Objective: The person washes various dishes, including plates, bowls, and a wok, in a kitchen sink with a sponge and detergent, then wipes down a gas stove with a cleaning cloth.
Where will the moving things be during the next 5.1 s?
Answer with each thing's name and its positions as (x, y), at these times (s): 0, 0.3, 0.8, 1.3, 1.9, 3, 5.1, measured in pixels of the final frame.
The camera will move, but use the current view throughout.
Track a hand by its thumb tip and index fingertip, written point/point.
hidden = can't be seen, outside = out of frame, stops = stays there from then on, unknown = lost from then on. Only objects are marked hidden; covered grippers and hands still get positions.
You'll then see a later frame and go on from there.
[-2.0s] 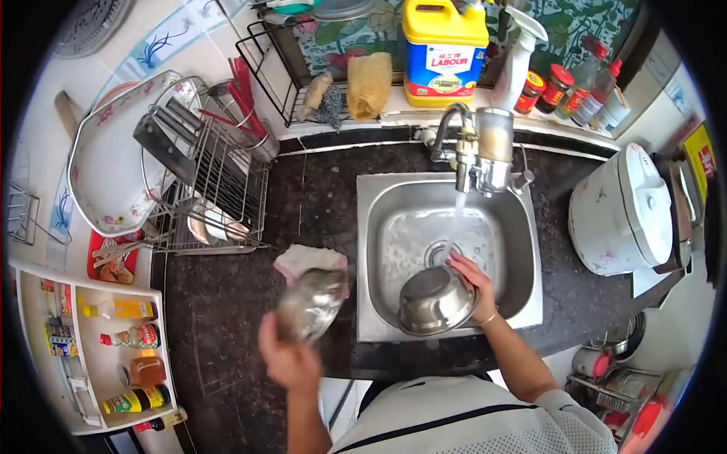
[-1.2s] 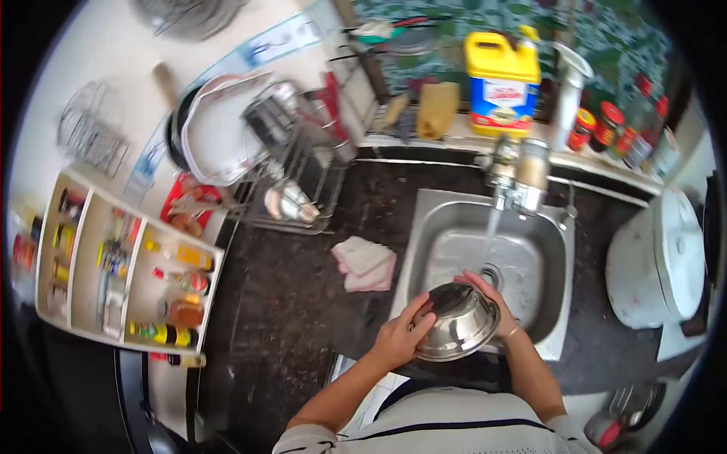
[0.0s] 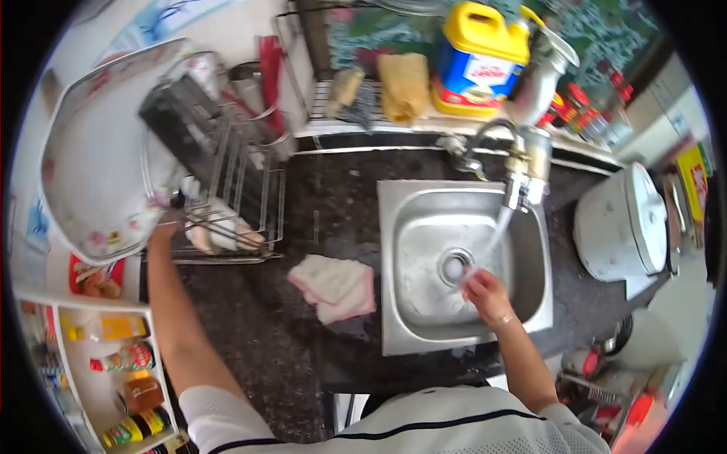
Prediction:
white cleaning cloth with pink edge: (334, 286) (334, 286) (343, 284) (361, 289) (472, 321) (486, 246) hidden
left hand: (168, 213)/(164, 204) (157, 259)/(145, 248) (353, 307)/(345, 288) (363, 303)/(357, 309) (460, 323)/(467, 324) (476, 238)/(479, 233) (463, 262)/(480, 246)
right hand: (472, 283)/(468, 274) (462, 255)/(459, 262) (510, 161)/(494, 151) (484, 172)/(481, 163) (484, 305)/(475, 299) (494, 221)/(489, 209) (448, 273)/(449, 254)

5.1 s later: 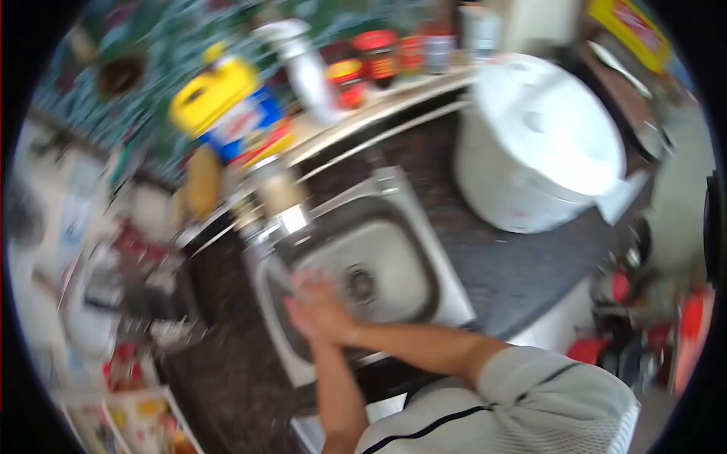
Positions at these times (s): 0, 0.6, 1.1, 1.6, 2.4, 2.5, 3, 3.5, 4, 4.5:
left hand: (297, 301)/(303, 282) (330, 280)/(303, 275) (291, 284)/(296, 273) (285, 285)/(290, 272) (294, 290)/(301, 277) (300, 290)/(306, 278) (294, 286)/(300, 280) (308, 286)/(317, 284) (309, 297)/(311, 287) (282, 324)/(290, 306)
right hand: (293, 313)/(288, 296) (328, 328)/(307, 307) (285, 263)/(290, 251) (315, 302)/(299, 287) (285, 270)/(290, 272) (279, 301)/(284, 294) (328, 334)/(307, 319) (312, 284)/(310, 272) (322, 309)/(299, 280) (334, 300)/(328, 294)

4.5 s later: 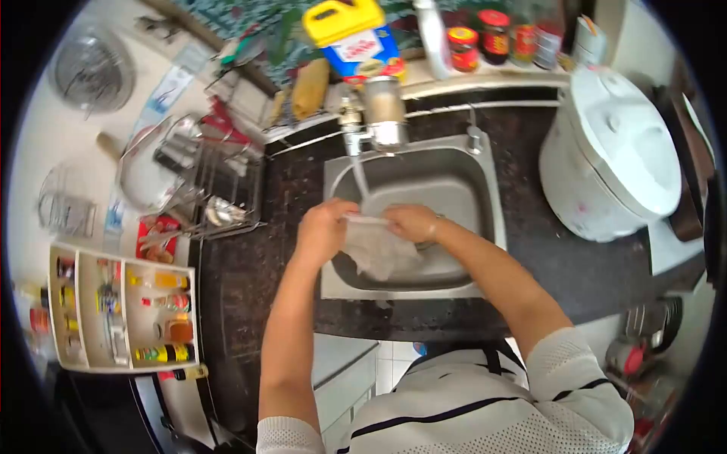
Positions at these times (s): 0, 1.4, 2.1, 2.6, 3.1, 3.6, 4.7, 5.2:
white cleaning cloth with pink edge: (377, 246) (377, 247) (400, 222) (395, 235) (388, 251) (403, 231) (387, 242) (322, 314)
left hand: (339, 223)/(354, 210) (369, 221)/(385, 216) (394, 210)/(396, 210) (408, 240)/(404, 232) (402, 258)/(399, 251) (402, 247)/(397, 242) (391, 262)/(371, 248) (336, 320)/(317, 310)
right hand: (391, 228)/(388, 221) (366, 257)/(374, 252) (402, 188)/(394, 187) (385, 208)/(386, 212) (392, 231)/(382, 218) (406, 235)/(405, 225) (405, 174)/(410, 151) (385, 146)/(374, 134)

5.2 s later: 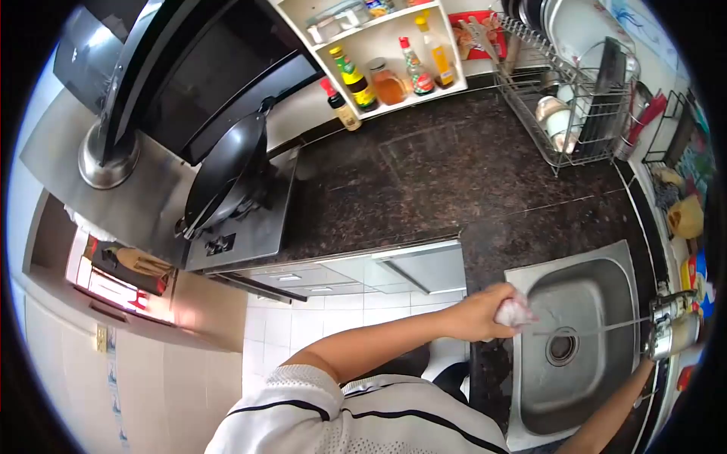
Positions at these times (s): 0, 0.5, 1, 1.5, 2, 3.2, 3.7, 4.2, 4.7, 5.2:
white cleaning cloth with pink edge: (513, 312) (437, 336) (282, 294) (272, 267) (300, 139) (282, 220) (277, 225) (237, 251) (261, 230) (226, 253)
left hand: (510, 331)/(516, 303) (442, 348)/(438, 322) (256, 284)/(251, 292) (239, 239)/(242, 241) (266, 256)/(267, 250) (240, 385)/(243, 386) (255, 418)/(259, 420) (249, 405)/(256, 405) (252, 414)/(256, 414) (219, 332)/(222, 330)
right hand: (636, 302)/(647, 289) (483, 359)/(511, 325) (318, 303)/(318, 299) (272, 243)/(265, 243) (291, 130)/(290, 130) (269, 212)/(272, 203) (269, 230)/(273, 211) (220, 266)/(224, 247) (251, 236)/(253, 219) (222, 263)/(217, 253)

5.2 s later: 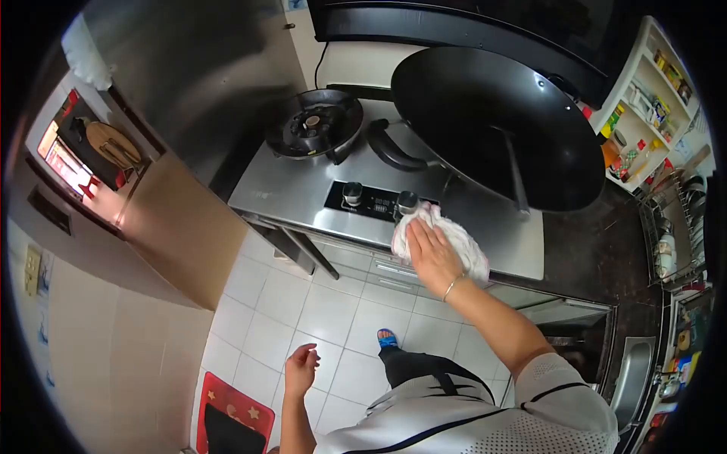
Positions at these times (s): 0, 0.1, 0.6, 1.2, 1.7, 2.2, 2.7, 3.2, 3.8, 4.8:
white cleaning cloth with pink edge: (443, 241) (429, 244) (396, 238) (468, 250) (430, 155) (426, 125) (398, 114) (425, 94) (383, 151) (408, 120)
left hand: (312, 356)/(315, 350) (305, 351)/(308, 347) (327, 245)/(345, 247) (326, 246)/(343, 250) (357, 215)/(363, 197) (350, 217)/(360, 202) (342, 222)/(350, 211) (339, 218)/(349, 207) (336, 224)/(349, 213) (317, 242)/(329, 245)
right hand: (413, 250)/(410, 228) (405, 246)/(403, 224) (377, 249)/(380, 227) (491, 245)/(495, 237) (424, 151)/(433, 159) (407, 107)/(421, 115) (374, 125)/(374, 120) (419, 100)/(420, 95) (374, 153)/(367, 143) (397, 125)/(405, 122)

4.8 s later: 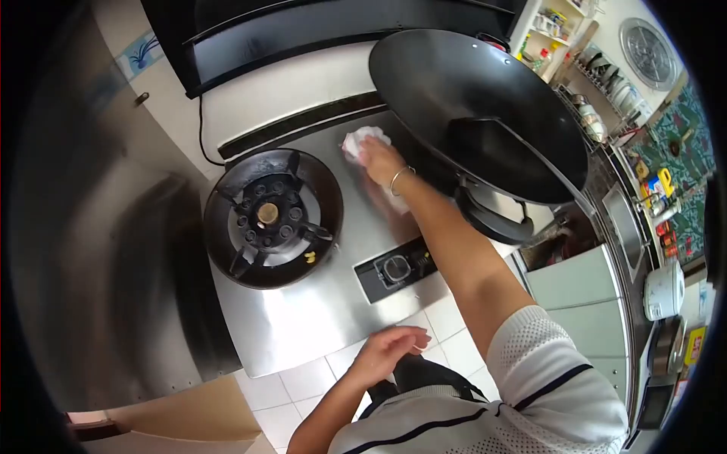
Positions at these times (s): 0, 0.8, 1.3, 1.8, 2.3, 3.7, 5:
white cleaning cloth with pink edge: (365, 144) (422, 274) (519, 240) (359, 333) (382, 183) (364, 285) (322, 337)
left hand: (414, 344)/(425, 336) (430, 300)/(453, 292) (413, 311)/(431, 303) (349, 335)/(359, 326) (324, 356)/(336, 348) (296, 292)/(311, 277) (286, 420)/(290, 413)
right hand: (358, 157)/(359, 147) (416, 297)/(418, 280) (533, 222)/(529, 217) (360, 362)/(355, 350) (372, 167)/(375, 161) (326, 258)/(321, 256) (356, 348)/(342, 342)

